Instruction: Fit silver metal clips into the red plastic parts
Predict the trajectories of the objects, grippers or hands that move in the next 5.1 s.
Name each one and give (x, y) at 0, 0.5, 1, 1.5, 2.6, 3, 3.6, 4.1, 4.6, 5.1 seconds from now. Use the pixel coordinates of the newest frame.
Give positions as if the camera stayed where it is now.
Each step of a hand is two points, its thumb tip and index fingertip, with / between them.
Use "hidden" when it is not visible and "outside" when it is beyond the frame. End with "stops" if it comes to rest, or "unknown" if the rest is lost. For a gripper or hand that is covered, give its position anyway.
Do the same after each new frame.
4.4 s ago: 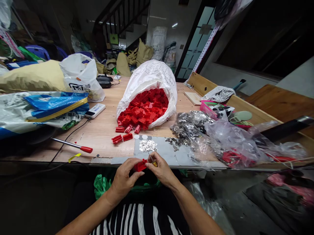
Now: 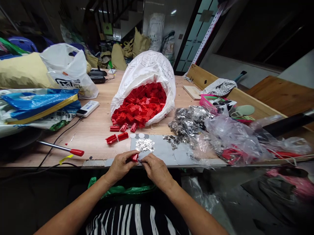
red plastic part: (134, 157) (133, 160) (131, 166) (133, 168) hidden hidden hidden hidden hidden hidden
red plastic part: (111, 138) (111, 138) (111, 138) (111, 138) (113, 138) (113, 142) (126, 159) (130, 162) (132, 161) (133, 164)
small yellow-handled screwdriver: (142, 162) (142, 161) (138, 166) hidden (157, 145) (157, 145) (159, 145) (156, 150) (146, 163) (148, 160)
left hand: (137, 163)/(140, 152) (137, 165)/(138, 156) (129, 160)/(128, 164) (129, 162)/(132, 163) (116, 144)/(115, 136) (115, 144)/(112, 136) (128, 162)/(126, 152) (128, 162)/(130, 151) (131, 164)/(132, 149) (133, 166)/(135, 154)
right hand: (144, 163)/(140, 163) (143, 162)/(139, 160) (138, 171)/(132, 160) (139, 166)/(133, 166) (156, 148)/(155, 148) (157, 148)/(155, 147) (157, 148)/(155, 148) (154, 153)/(151, 152) (142, 164)/(139, 162) (143, 162)/(140, 161)

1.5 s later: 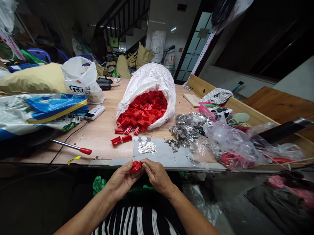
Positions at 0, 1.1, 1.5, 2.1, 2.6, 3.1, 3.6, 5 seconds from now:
red plastic part: (116, 141) (118, 140) (117, 143) (130, 159) (134, 161) (136, 160) (136, 163) (136, 164)
small yellow-handled screwdriver: hidden (158, 148) (158, 148) (160, 148) (158, 152) (148, 162) (150, 160) hidden
left hand: (133, 161)/(136, 162) (121, 145)/(120, 137) (119, 145)/(117, 138) (132, 160)/(130, 152) (133, 160)/(134, 151) (135, 162)/(136, 149) (137, 164)/(138, 154) (136, 161)/(139, 154)
right hand: (142, 165)/(136, 165) (157, 150)/(156, 150) (158, 150)/(157, 149) (159, 150)/(156, 150) (156, 154)/(153, 153) (145, 163)/(142, 161) (146, 161)/(143, 160) (143, 174)/(135, 176)

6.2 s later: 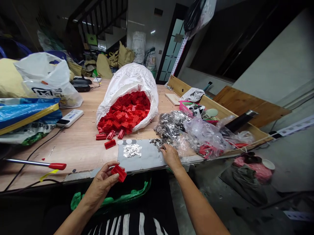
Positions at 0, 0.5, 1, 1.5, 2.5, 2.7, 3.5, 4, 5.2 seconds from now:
red plastic part: (119, 173) (120, 172) (120, 168) (121, 170) (120, 173) (118, 170) (119, 164) stops
small yellow-handled screwdriver: hidden hidden (157, 149) (132, 168) (133, 170) (135, 163) (128, 167) hidden hidden
left hand: (119, 171)/(118, 163) (122, 174)/(117, 165) (124, 173)/(118, 163) (123, 174)/(122, 163) (123, 176)/(122, 165) (121, 173)/(120, 164) (121, 168)/(125, 157) stops
right hand: (162, 149)/(161, 149) (163, 148)/(162, 148) (154, 150)/(153, 150) (129, 169)/(126, 170) (129, 172)/(124, 172) (135, 166)/(128, 162) (130, 167)/(127, 167) (129, 167)/(125, 168) (128, 169)/(124, 168)

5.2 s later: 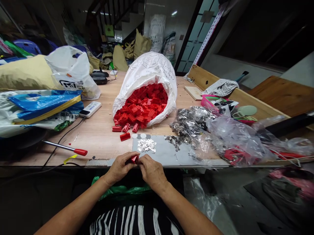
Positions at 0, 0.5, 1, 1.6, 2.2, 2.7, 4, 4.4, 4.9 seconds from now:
red plastic part: (134, 159) (127, 160) (132, 165) (136, 170) hidden hidden hidden hidden hidden
red plastic part: (125, 136) (125, 136) (125, 136) (125, 136) (125, 136) (126, 137) (138, 162) (139, 164) (139, 167)
small yellow-handled screwdriver: hidden (146, 164) (141, 163) (142, 169) hidden hidden (166, 145) (154, 158) (147, 164)
left hand: (135, 163)/(140, 154) (132, 160)/(131, 156) (129, 159)/(132, 159) (133, 167)/(132, 171) (131, 181)/(135, 177) (127, 141)/(127, 132) (138, 168)/(138, 156) (139, 168)/(140, 158) (140, 171)/(141, 161)
right hand: (142, 164)/(138, 163) (145, 165)/(140, 155) (138, 167)/(134, 159) (136, 174)/(137, 168) (172, 147)/(171, 143) (168, 140)/(167, 139) (164, 145)/(163, 145) (149, 158)/(149, 159) (148, 166)/(142, 166)

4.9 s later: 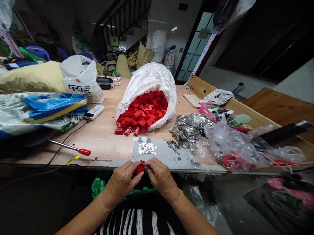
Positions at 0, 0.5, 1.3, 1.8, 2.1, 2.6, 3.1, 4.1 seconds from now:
red plastic part: (140, 168) (140, 171) (141, 171) (140, 169) (139, 166) (139, 171) (137, 171) (134, 165)
small yellow-handled screwdriver: (147, 166) (151, 168) (153, 166) (151, 164) (151, 164) (151, 167) (158, 171) (155, 154)
left hand: (141, 172)/(142, 162) (141, 174)/(143, 165) (141, 175)/(144, 164) (139, 171)/(144, 164) (140, 169)/(142, 162) (141, 174)/(143, 167) (135, 175)/(135, 166) (134, 168)/(135, 160)
right hand: (148, 167)/(143, 167) (146, 168)/(144, 172) (146, 166)/(148, 165) (143, 166)/(147, 166) (144, 164)/(146, 165) (145, 169)/(142, 167) (153, 169)/(151, 163) (156, 155)/(155, 156)

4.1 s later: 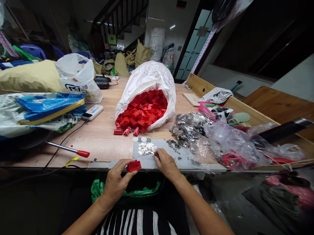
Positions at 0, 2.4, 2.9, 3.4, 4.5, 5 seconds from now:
red plastic part: (134, 166) (139, 161) stops
small yellow-handled screwdriver: (156, 154) hidden hidden (148, 162) (145, 165) (144, 166)
left hand: (134, 169)/(134, 161) (139, 167)/(144, 155) unknown

